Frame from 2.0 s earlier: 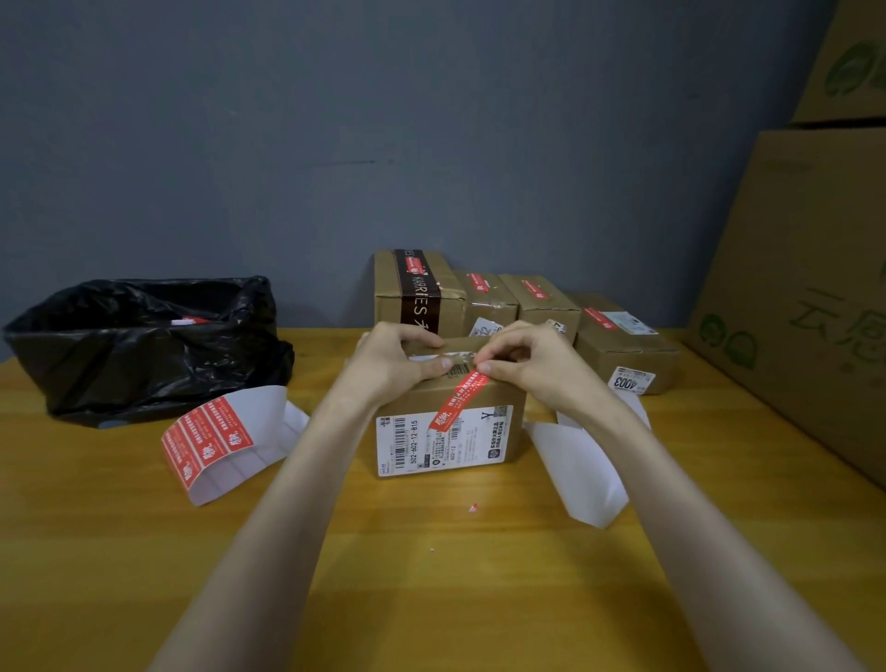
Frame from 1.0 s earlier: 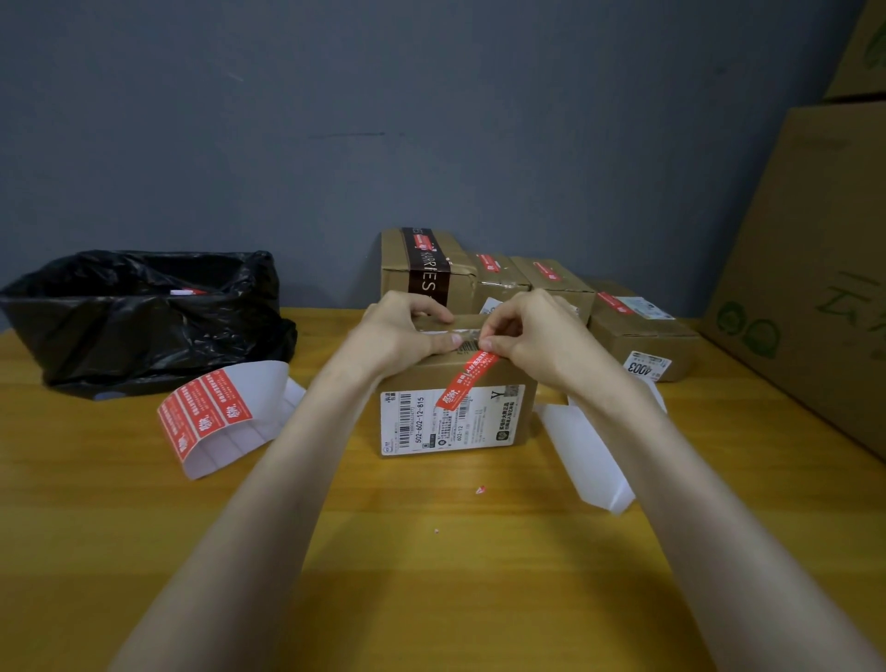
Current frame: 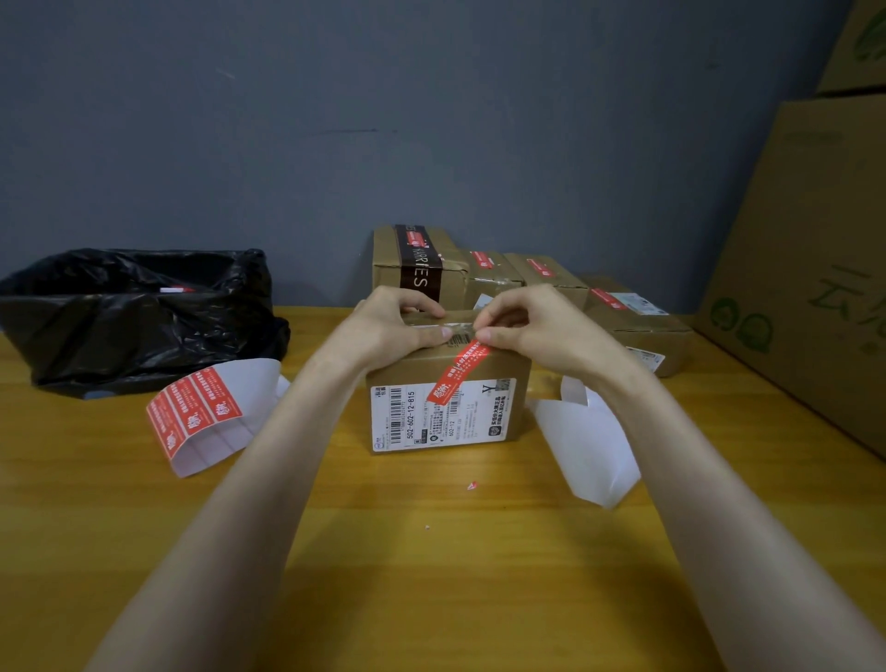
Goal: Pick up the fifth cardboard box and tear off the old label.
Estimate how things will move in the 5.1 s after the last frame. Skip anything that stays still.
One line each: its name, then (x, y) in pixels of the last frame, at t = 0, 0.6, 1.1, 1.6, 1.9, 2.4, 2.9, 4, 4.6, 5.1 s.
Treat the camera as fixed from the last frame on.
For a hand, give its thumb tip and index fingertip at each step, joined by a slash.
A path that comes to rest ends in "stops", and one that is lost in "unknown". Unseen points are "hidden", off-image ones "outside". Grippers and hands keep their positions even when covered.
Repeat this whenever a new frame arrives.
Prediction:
red sticker label: (458, 373) (458, 369) (468, 347) (463, 341) (461, 338) (458, 332) (464, 318) (472, 308) (485, 296) (480, 281)
left hand: (454, 323)/(450, 306) (453, 318)/(446, 304) (445, 348)/(448, 311) (446, 327)/(446, 314) (444, 321)/(444, 315) (440, 318)/(438, 316) (444, 317)/(440, 311) (444, 315)/(435, 308) (441, 337)/(443, 307) (469, 277)/(466, 279)
right hand: (471, 329)/(465, 332) (470, 324)/(474, 332) (480, 327)/(489, 305) (474, 306)/(475, 309) (473, 303)/(478, 305) (468, 314)/(468, 304) (465, 310)/(468, 290) (459, 330)/(479, 276) (481, 312)/(488, 264) (480, 284)/(497, 245)

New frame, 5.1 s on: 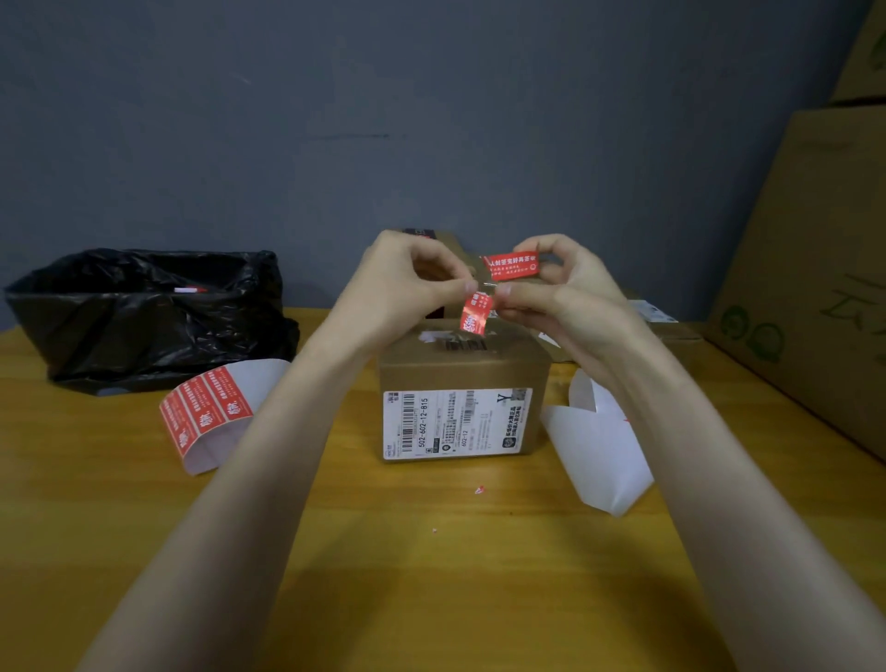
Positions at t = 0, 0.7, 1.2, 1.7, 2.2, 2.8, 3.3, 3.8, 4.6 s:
red sticker label: (491, 287) (493, 285) (474, 296) (487, 291) (481, 271) (415, 264) (333, 261) (241, 268) (176, 267)
left hand: (481, 282)/(478, 284) (475, 272)/(477, 282) (457, 272)/(459, 281) (474, 282)/(479, 279) (469, 261)/(461, 247) (420, 253)/(406, 240) (334, 253)/(324, 221) (231, 258)/(235, 254) (164, 258)/(173, 258)
right hand: (492, 290)/(508, 251) (521, 264)/(523, 252) (467, 293)/(472, 276) (482, 283)/(479, 254) (503, 272)/(513, 265) (422, 253)/(416, 260) (353, 247)/(349, 264) (246, 254)/(241, 264) (231, 264)/(221, 263)

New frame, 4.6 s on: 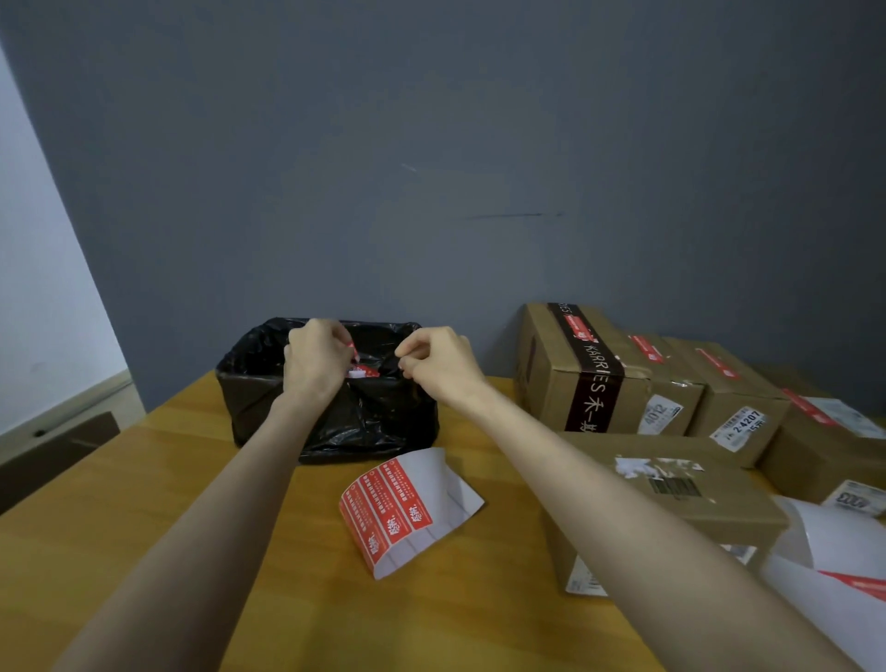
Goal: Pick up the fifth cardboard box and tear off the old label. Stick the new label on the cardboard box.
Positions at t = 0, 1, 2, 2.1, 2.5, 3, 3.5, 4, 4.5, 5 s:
small cardboard box with white shipping label: (662, 509) (662, 509) (659, 521) (649, 511) (642, 500) (636, 494) stops
red sticker label: (353, 353) (368, 371) hidden hidden hidden hidden hidden hidden hidden hidden
red sticker label: (856, 583) (856, 583) (856, 583) (856, 583) (856, 583) (877, 593) (848, 540) (881, 526) (846, 512) hidden
curled white label backing sheet: (828, 575) (828, 575) (828, 575) (828, 575) (828, 575) (856, 615) (853, 606) outside outside outside
left hand: (342, 343)/(348, 341) (362, 330)/(368, 321) (660, 533)/(639, 430) (645, 519)/(631, 426) (689, 473)/(681, 414) (852, 542)/(841, 571) (829, 548)/(799, 537) (852, 519)/(870, 536) (849, 505)/(853, 510) (843, 522)/(852, 518)
right hand: (406, 357)/(396, 354) (432, 343)/(420, 353) (705, 418)/(681, 418) (710, 426)/(686, 420) (784, 494)/(771, 504) (859, 536)/outside (835, 501)/(837, 464) (838, 462)/(853, 442) (850, 498)/(842, 497) (839, 526)/(842, 504)

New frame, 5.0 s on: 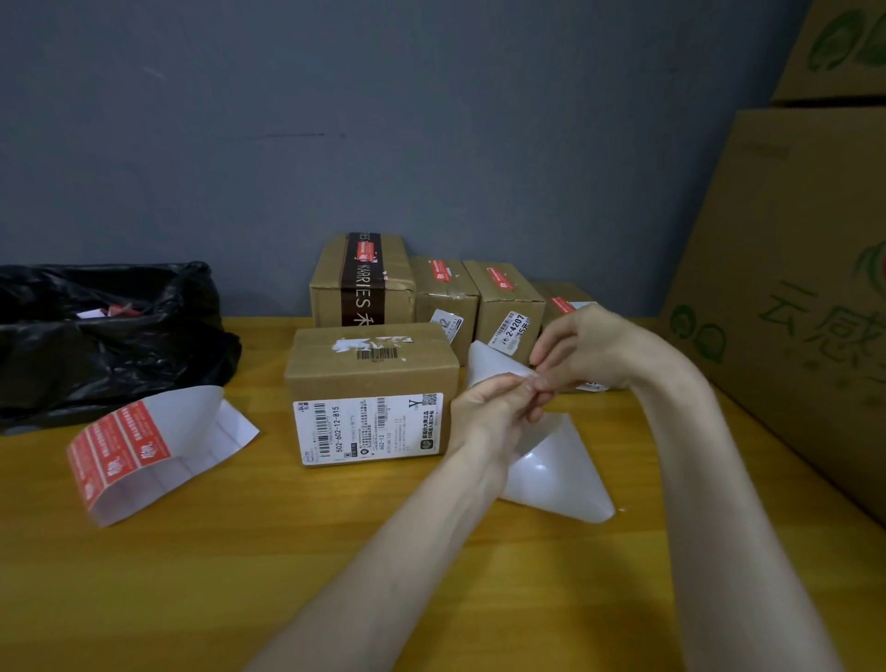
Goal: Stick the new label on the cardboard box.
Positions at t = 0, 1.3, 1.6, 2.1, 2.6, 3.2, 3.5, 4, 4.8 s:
red sticker label: hidden hidden hidden hidden hidden (591, 347) (592, 293) (529, 302) (396, 241)
curled white label backing sheet: (547, 441) (543, 431) (539, 428) (536, 427) (536, 427) (546, 440) (548, 445) (541, 448) (490, 446)
left hand: (541, 389)/(541, 382) (542, 390)/(543, 388) (539, 389)/(539, 386) (532, 392)/(531, 389) (533, 393)/(531, 393) (518, 401)/(526, 412) (521, 412)/(514, 447) (513, 386)/(503, 403) (415, 273)/(437, 260)
right hand: (532, 391)/(534, 372) (551, 382)/(546, 371) (543, 385)/(539, 370) (536, 391)/(531, 376) (536, 392)/(535, 377) (613, 318)/(621, 300) (634, 295)/(645, 269) (576, 298)/(578, 278) (433, 269)/(432, 275)

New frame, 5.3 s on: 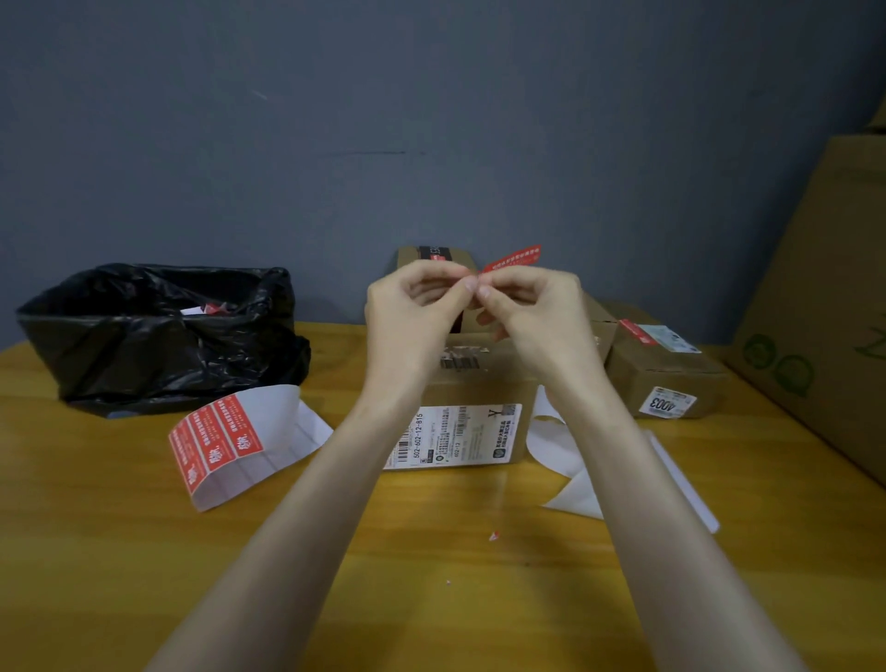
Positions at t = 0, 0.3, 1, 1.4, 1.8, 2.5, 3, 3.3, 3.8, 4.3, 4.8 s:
red sticker label: (507, 263) (479, 271) (471, 305) (463, 325) (457, 334) (453, 343) (455, 347) stops
left hand: (469, 280)/(470, 269) (450, 285)/(446, 272) (436, 294)/(411, 272) (434, 318)/(404, 279) (432, 327)/(401, 276) (427, 322)/(398, 293) (425, 331)/(404, 292) (425, 333)/(409, 291) (423, 337)/(418, 306) (444, 332)/(410, 321) (414, 327)/(402, 323)
right hand: (477, 284)/(465, 282) (503, 274)/(485, 274) (505, 286)/(511, 292) (492, 315)/(495, 316) (486, 325)/(509, 296) (478, 331)/(501, 307) (479, 335)/(501, 305) (478, 336)/(500, 306) (479, 341)/(491, 319) (444, 337)/(488, 313) (480, 334)/(497, 335)

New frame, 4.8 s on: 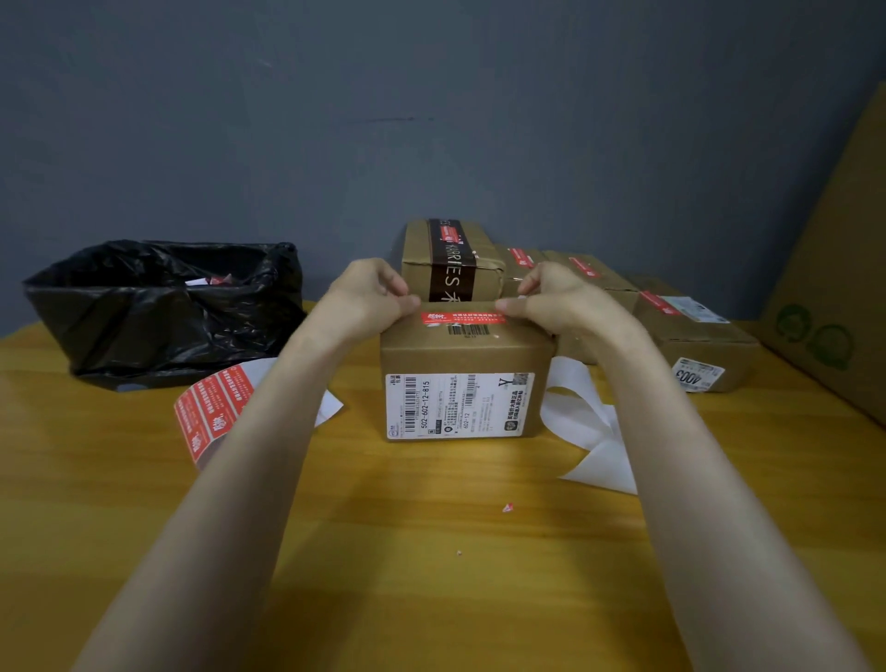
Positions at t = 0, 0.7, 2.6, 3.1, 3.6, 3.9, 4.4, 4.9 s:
small cardboard box with white shipping label: (464, 373) (464, 373) hidden (458, 374) (464, 408) stops
right hand: (492, 300)/(511, 301) (493, 297)/(517, 284) unknown

